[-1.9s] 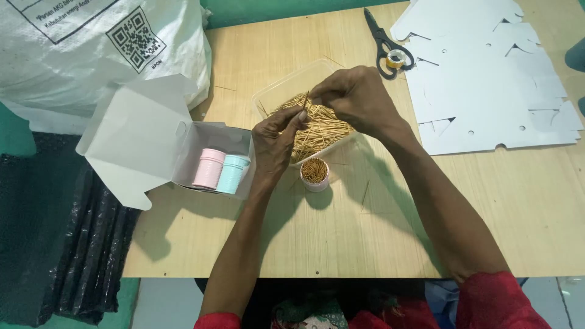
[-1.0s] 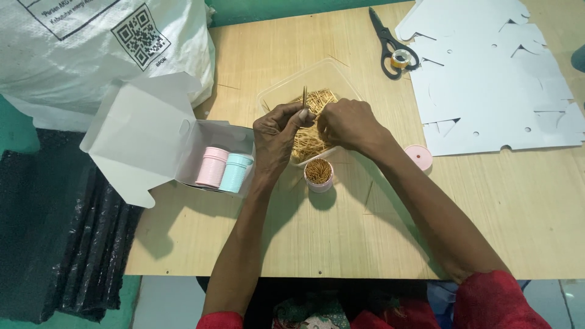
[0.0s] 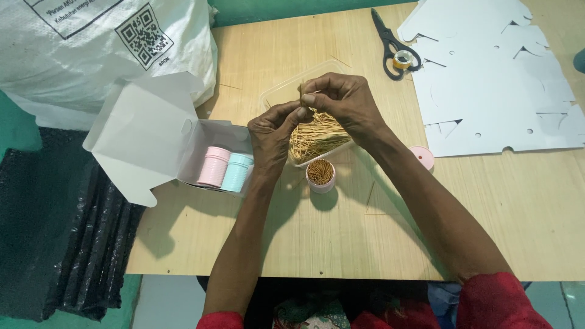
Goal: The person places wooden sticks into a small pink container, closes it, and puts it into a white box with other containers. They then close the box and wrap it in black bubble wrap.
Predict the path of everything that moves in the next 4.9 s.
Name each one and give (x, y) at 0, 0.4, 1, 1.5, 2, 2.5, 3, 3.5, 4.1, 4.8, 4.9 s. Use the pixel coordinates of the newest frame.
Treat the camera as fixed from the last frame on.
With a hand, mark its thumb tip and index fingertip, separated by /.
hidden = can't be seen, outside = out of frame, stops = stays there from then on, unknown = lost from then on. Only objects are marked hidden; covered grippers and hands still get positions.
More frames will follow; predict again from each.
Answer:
small bunch of wooden sticks: (302, 95) (302, 96) (301, 95) (312, 106) (319, 170) (317, 170) (321, 172) hidden hidden hidden hidden
small bunch of wooden sticks: hidden hidden hidden hidden hidden hidden hidden hidden (336, 96) (319, 95) (317, 95)
left hand: (307, 108)/(302, 100) (308, 107)/(305, 99) (310, 108)/(308, 100) (312, 111)/(309, 105) (287, 112)/(292, 99) (297, 112)/(302, 102) (285, 104)/(287, 96) (283, 111)/(295, 97) (289, 115)/(296, 102) (316, 122)/(309, 114) (315, 121)/(308, 113)
right hand: (301, 96)/(302, 87) (304, 96)/(305, 92) (302, 97)/(303, 91) (307, 92)/(305, 87) (323, 163)/(314, 158) (324, 172)/(318, 173) (326, 171)/(323, 170) (330, 136)/(329, 127) (337, 107)/(332, 110) (311, 98)/(314, 98) (309, 97)/(313, 97)

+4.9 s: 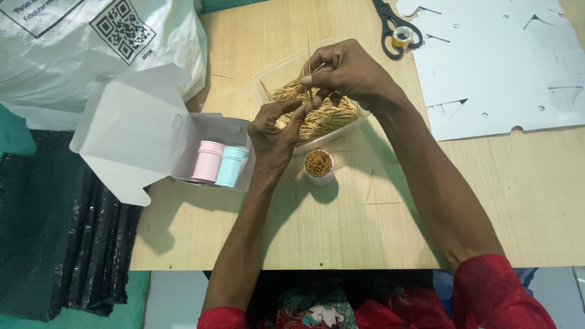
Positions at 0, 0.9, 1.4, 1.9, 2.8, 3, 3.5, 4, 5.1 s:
small bunch of wooden sticks: (309, 80) (295, 87) (295, 87) (291, 83) (281, 81) (282, 81) (289, 81) (277, 79) (278, 82)
left hand: (308, 108)/(300, 100) (299, 100)/(298, 93) (298, 101)/(293, 88) (296, 99)/(293, 91) (287, 95)/(285, 88) (287, 94)/(286, 90) (293, 97)/(291, 92) (285, 93)/(282, 91) (288, 93)/(285, 88)
right hand: (299, 82)/(304, 82) (292, 86)/(291, 84) (295, 85)/(295, 87) (294, 54)/(291, 65) (306, 86)/(305, 87) (306, 88)/(308, 81) (292, 88)/(295, 90) (324, 64)/(310, 63) (316, 87)/(317, 84)

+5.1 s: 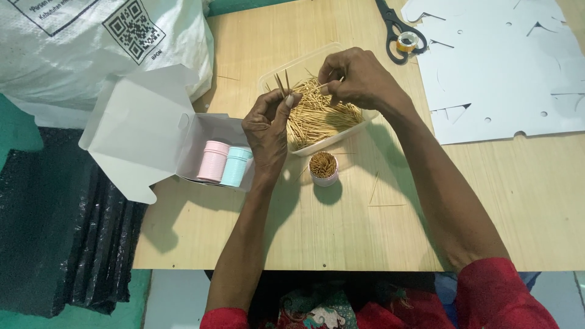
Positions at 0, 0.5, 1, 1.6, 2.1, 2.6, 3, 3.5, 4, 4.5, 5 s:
small bunch of wooden sticks: (283, 85) (284, 84) (286, 83) (287, 77) (309, 95) (324, 160) (326, 158) (322, 163) hidden hidden hidden
left hand: (293, 97)/(290, 91) (290, 97)/(286, 89) (291, 97)/(287, 86) (293, 98)/(288, 83) (312, 106)/(306, 90) (290, 104)/(301, 90) (283, 105)/(302, 96) (275, 107)/(304, 112) (296, 121)/(306, 110) (336, 190)/(325, 164) (343, 180)/(324, 155)
right hand: (320, 91)/(321, 88) (295, 90)/(295, 91) (294, 94)/(282, 93) (289, 86)/(287, 76) (302, 88)/(303, 77) (324, 156)/(317, 145) (335, 157)/(326, 147) (333, 172)/(324, 168) (337, 177)/(328, 167) (389, 167)/(401, 139) (404, 160)/(413, 136)

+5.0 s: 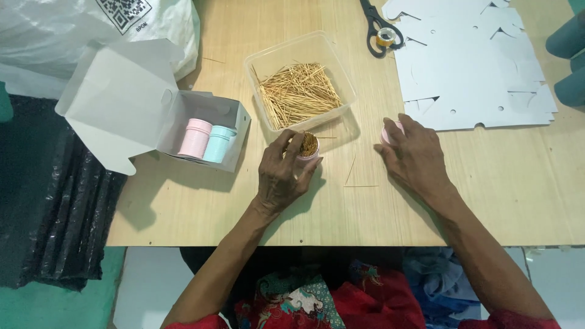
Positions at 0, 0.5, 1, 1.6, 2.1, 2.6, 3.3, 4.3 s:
round pink lid: (391, 133) (351, 137) (320, 136) (313, 143) stops
left hand: (320, 158)/(303, 133) (326, 165)/(308, 133) (327, 162)/(319, 135) (321, 157)/(310, 144) (321, 163)/(304, 125) (320, 159)/(303, 125) (314, 167)/(306, 136) (324, 169)/(307, 130)
right hand: (378, 145)/(386, 123) (345, 152)/(346, 122) (319, 153)/(314, 123) (312, 160)/(304, 132) (313, 161)/(303, 137) (315, 162)/(301, 137) (317, 160)/(307, 133) (321, 165)/(312, 133)

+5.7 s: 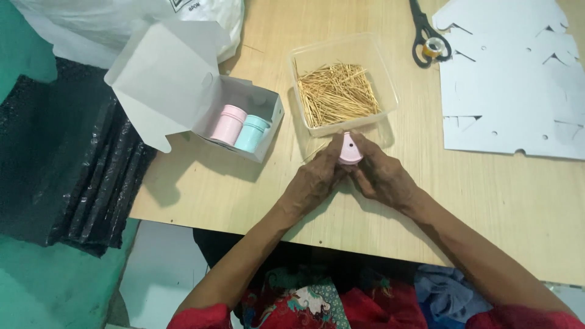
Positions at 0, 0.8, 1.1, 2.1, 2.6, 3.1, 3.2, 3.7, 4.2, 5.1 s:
small pink container: (349, 157) (352, 156) (346, 163) (284, 135) (256, 123) (263, 137) (267, 142) (261, 146) (251, 138) hidden
round pink lid: (350, 149) (353, 147) (346, 154) (281, 126) (252, 113) (261, 124) (268, 127) (270, 132) (260, 130) hidden
white cardboard box: (214, 108) (214, 108) (214, 108) (219, 105) (231, 115) (239, 117) (246, 114) (259, 113) (248, 108) (226, 122)
pink container with lid: (228, 125) (228, 125) (228, 125) (229, 124) (230, 124) (222, 126) (229, 123) (239, 114) (230, 111) (200, 116)
light blue container with lid: (251, 133) (251, 133) (251, 133) (251, 133) (233, 147) (222, 146) (228, 144) (225, 128) (220, 121) (204, 121)
left hand: (352, 170)/(344, 136) (350, 169)/(347, 141) (345, 178)/(337, 147) (243, 120)/(244, 92) (234, 114)/(243, 98) (269, 145)/(265, 136) (266, 144)/(265, 139) (251, 125)/(257, 135) (252, 154)/(246, 150) (229, 152)/(228, 158)
right hand: (351, 169)/(352, 138) (356, 169)/(359, 132) (352, 176)/(360, 139) (249, 99)/(252, 92) (259, 139)/(272, 132) (273, 175)/(269, 157) (278, 181)/(263, 162) (288, 158)/(273, 138) (295, 151)/(288, 141) (243, 133)/(216, 128)

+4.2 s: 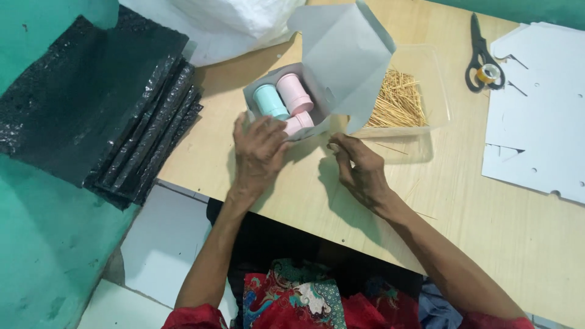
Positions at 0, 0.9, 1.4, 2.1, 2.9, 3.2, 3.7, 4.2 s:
white cardboard box: (300, 96) (278, 105) (268, 96) (267, 99) (270, 95) (274, 101) stops
pink container with lid: (294, 94) (276, 92) stops
light blue container with lid: (271, 102) (257, 98) stops
left hand: (292, 142)/(286, 137) (273, 135)/(269, 141) (265, 135)/(267, 135) (271, 137)/(260, 113) (276, 133)/(273, 123) (276, 133)/(274, 131) (279, 142)/(271, 130) (289, 132)/(273, 120)
right hand: (337, 147)/(332, 137) (299, 119)/(278, 108) (281, 135)/(273, 141) (286, 128)/(279, 129) (275, 131)/(260, 134) (298, 123)/(283, 118) (294, 121)/(317, 81) (294, 107)/(295, 72)

